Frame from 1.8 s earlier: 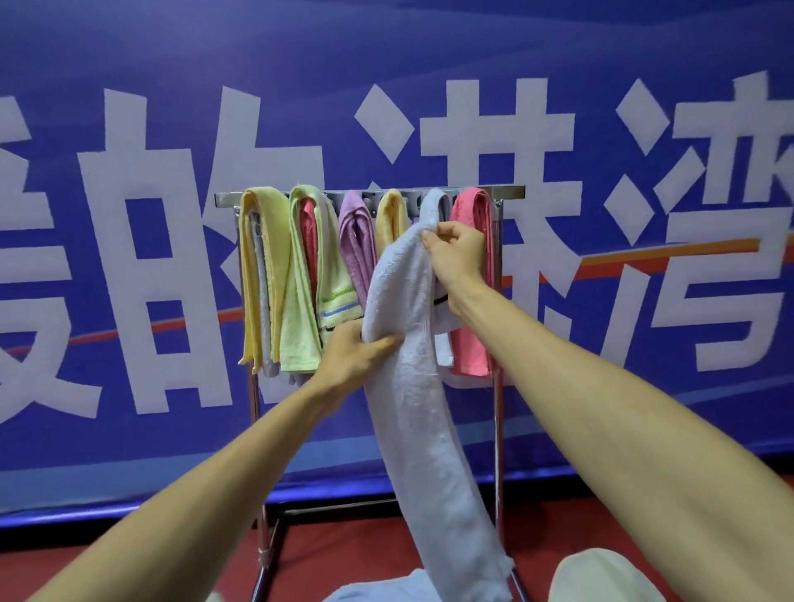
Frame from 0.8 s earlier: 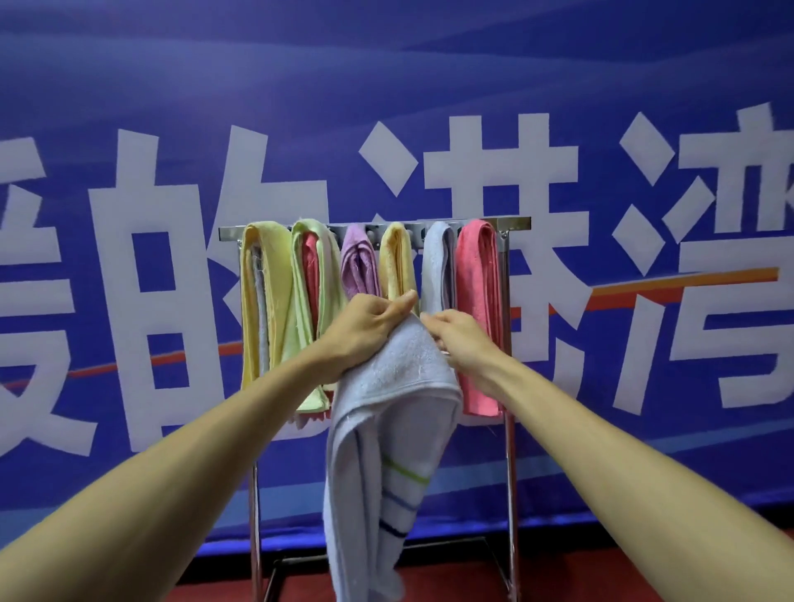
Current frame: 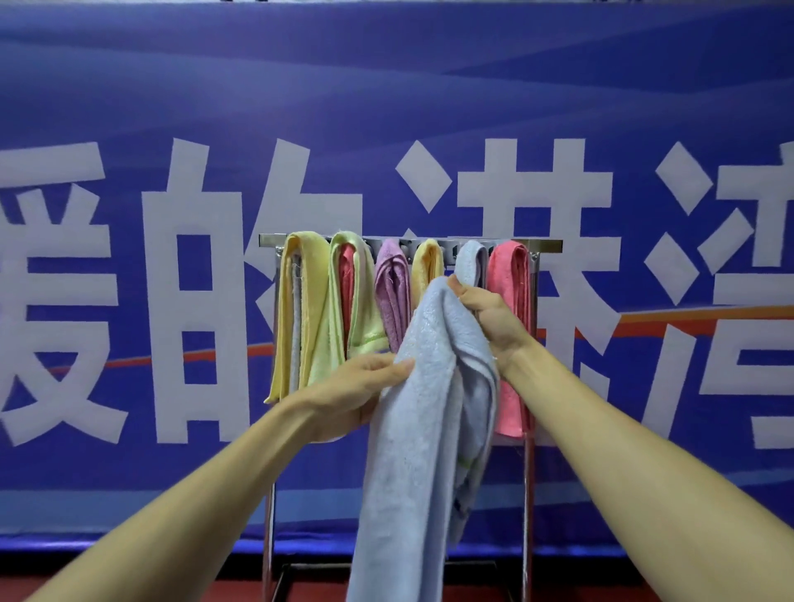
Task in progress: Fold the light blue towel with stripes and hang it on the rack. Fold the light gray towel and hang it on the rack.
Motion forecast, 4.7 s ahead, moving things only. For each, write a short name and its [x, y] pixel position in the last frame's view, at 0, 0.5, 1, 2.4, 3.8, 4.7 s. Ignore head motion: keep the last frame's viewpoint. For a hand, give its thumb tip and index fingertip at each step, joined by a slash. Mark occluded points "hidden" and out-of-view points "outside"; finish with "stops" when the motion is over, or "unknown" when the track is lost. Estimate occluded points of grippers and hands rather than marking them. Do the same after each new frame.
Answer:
light blue towel with stripes: [422, 397] [418, 367] [382, 309] [373, 346] hidden hidden
left hand: [420, 368]/[428, 390] [419, 328]/[426, 337] [393, 260]/[393, 269] [365, 283]/[370, 289] outside outside
right hand: [441, 280]/[429, 290] [453, 275]/[439, 281] [419, 240]/[409, 239] [402, 285]/[395, 290] outside outside

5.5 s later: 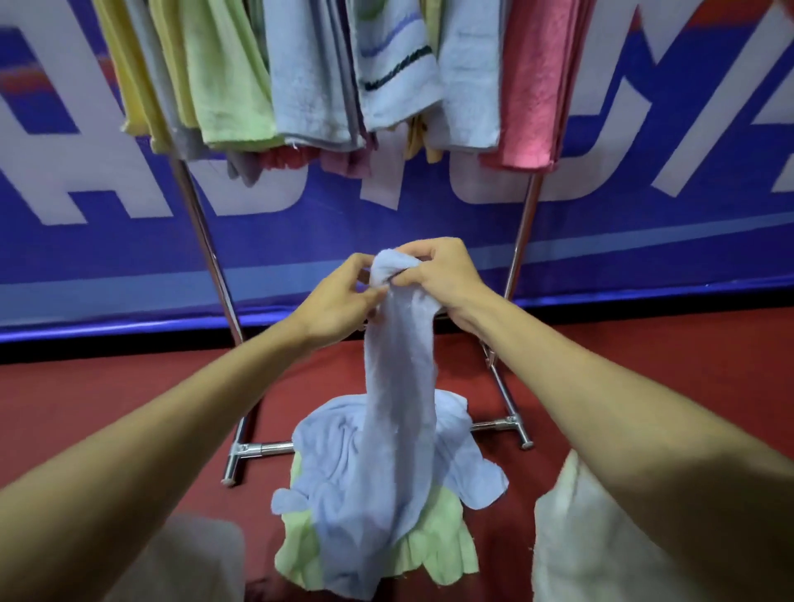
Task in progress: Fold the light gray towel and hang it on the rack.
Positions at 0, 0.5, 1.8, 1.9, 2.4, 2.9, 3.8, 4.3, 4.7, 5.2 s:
light gray-blue towel: [397, 416] [368, 441] [419, 424] [416, 422] [357, 424] [375, 438] [379, 459] [383, 456] [387, 455] [370, 458]
left hand: [382, 286]/[385, 268] [365, 314]/[371, 310] [344, 311]/[330, 335] [331, 294]/[332, 319] [222, 285]/[219, 291] [323, 285]/[334, 291] [363, 313]/[371, 314] [359, 316]/[363, 300] [384, 333]/[369, 325] [380, 325]/[368, 321]
right hand: [397, 287]/[384, 266] [360, 271]/[355, 273] [491, 256]/[494, 238] [490, 256]/[491, 238] [416, 298]/[428, 303] [401, 301]/[402, 307] [354, 341]/[361, 316] [388, 314]/[377, 303] [397, 315]/[379, 292] [410, 313]/[405, 311]

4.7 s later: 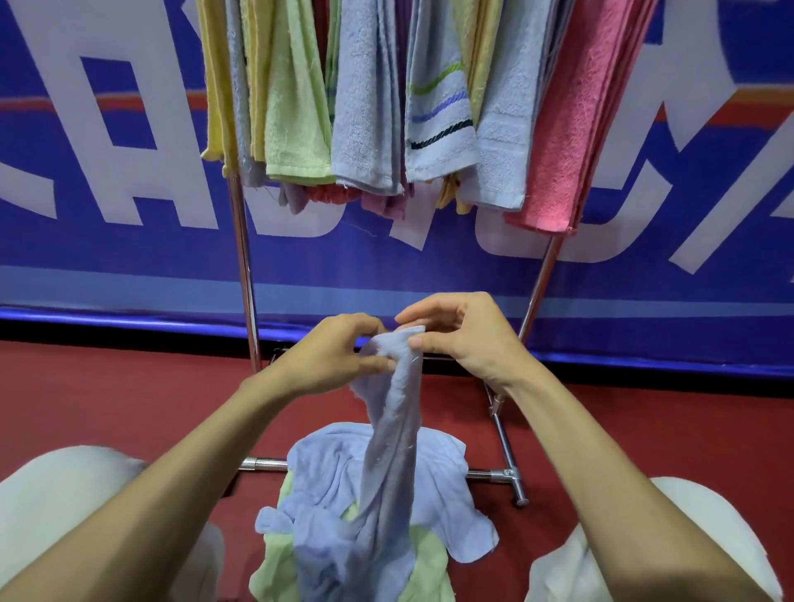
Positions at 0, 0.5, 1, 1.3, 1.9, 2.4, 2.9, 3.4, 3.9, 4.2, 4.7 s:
light gray-blue towel: [387, 472] [370, 473] [387, 452] [401, 441] [389, 447] [390, 447] [383, 450] [410, 306] [439, 242] [410, 297] [416, 333]
left hand: [398, 361]/[384, 352] [395, 354]/[384, 348] [390, 341]/[375, 337] [373, 339]/[341, 350] [374, 311]/[349, 314] [354, 306]/[347, 308] [342, 291]/[346, 299] outside/[315, 6] outside outside [327, 45]/[314, 88]
right hand: [412, 346]/[399, 323] [424, 347]/[419, 344] [439, 297]/[433, 301] [468, 292]/[462, 290] [475, 305]/[472, 300] [473, 309]/[470, 298] [476, 278]/[474, 269] outside outside outside [536, 69]/[537, 91]

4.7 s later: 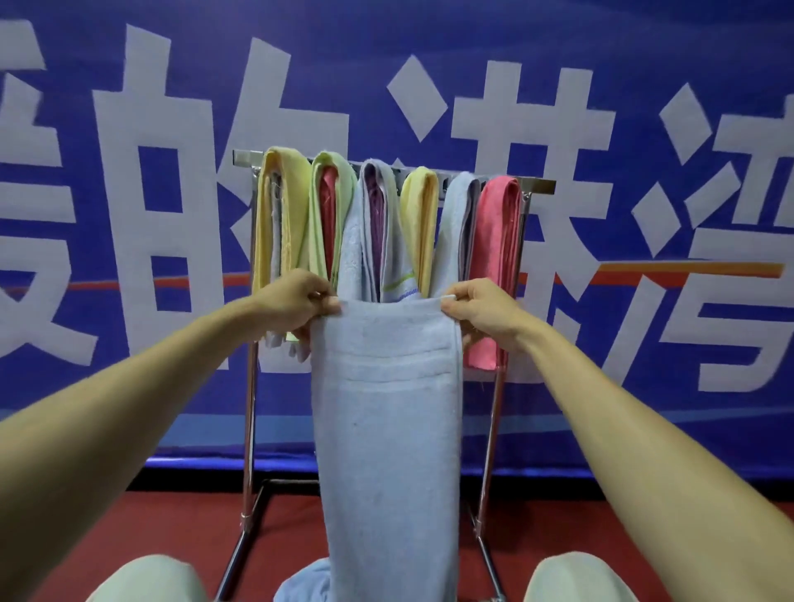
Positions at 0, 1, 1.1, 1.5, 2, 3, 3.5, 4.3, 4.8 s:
light gray-blue towel: [388, 453] [371, 582] [370, 580] [363, 592] [363, 598] [379, 593] [376, 588] [380, 585] [376, 544]
left hand: [338, 302]/[331, 320] [343, 444]/[350, 451] [343, 444]/[352, 451] [365, 471]/[368, 463] [374, 476]/[365, 465] [360, 504]/[380, 473] [373, 490]/[364, 483] [379, 460]/[370, 455] [363, 404]/[366, 420]
right hand: [442, 306]/[442, 318] [416, 460]/[416, 466] [409, 457]/[407, 463] [383, 456]/[381, 467] [379, 464]/[383, 482] [393, 471]/[385, 478] [395, 465]/[386, 472] [406, 448]/[399, 447] [404, 387]/[398, 386]

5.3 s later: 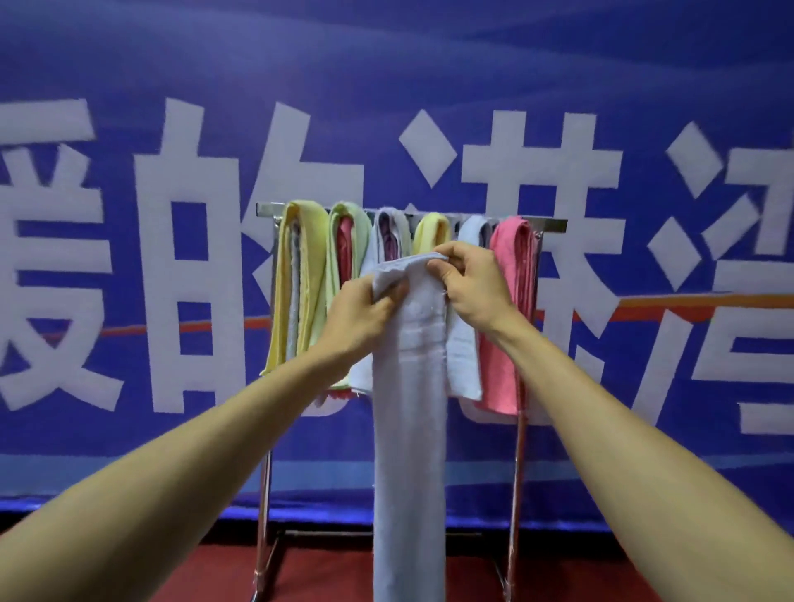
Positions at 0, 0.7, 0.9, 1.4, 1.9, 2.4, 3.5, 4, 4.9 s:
light gray-blue towel: [409, 434] [430, 398] [420, 400] [402, 429] [414, 428] [407, 413] [411, 407] [423, 363] [444, 332]
left hand: [404, 276]/[408, 286] [418, 219]/[432, 236] [412, 225]/[423, 238] [352, 238]/[367, 235] [366, 336]/[384, 334] [411, 365]/[408, 357] [459, 296]/[437, 330] [464, 265]/[436, 310] [438, 306]/[454, 311]
right hand: [431, 262]/[424, 260] [464, 214]/[471, 230] [471, 245]/[421, 290] [419, 361]/[411, 366] [422, 298]/[412, 298] [426, 272]/[426, 250] [477, 343]/[480, 344] [439, 307]/[411, 318] [482, 251]/[481, 266]

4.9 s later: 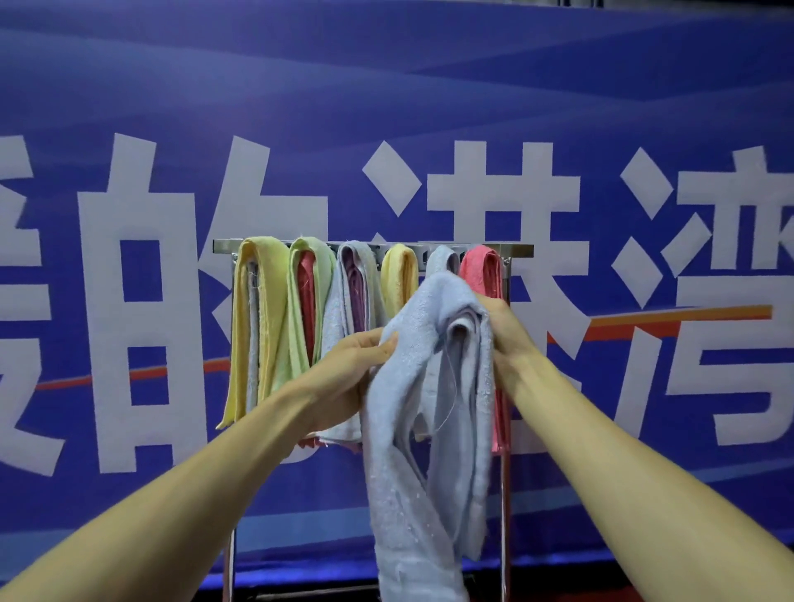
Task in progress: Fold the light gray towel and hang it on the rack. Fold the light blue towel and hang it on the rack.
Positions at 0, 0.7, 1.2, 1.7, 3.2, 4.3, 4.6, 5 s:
light gray-blue towel: [416, 372] [406, 248] [369, 297] [379, 331] [371, 426] stops
left hand: [404, 351]/[421, 356] [386, 219]/[378, 239] [382, 236]/[377, 236] [383, 264]/[381, 265] outside outside outside [376, 581]/[375, 562]
right hand: [448, 289]/[446, 309] [434, 218]/[437, 232] [424, 264]/[419, 243] [413, 269]/[413, 267] outside outside [388, 594]/[392, 596] [366, 544]/[366, 535]

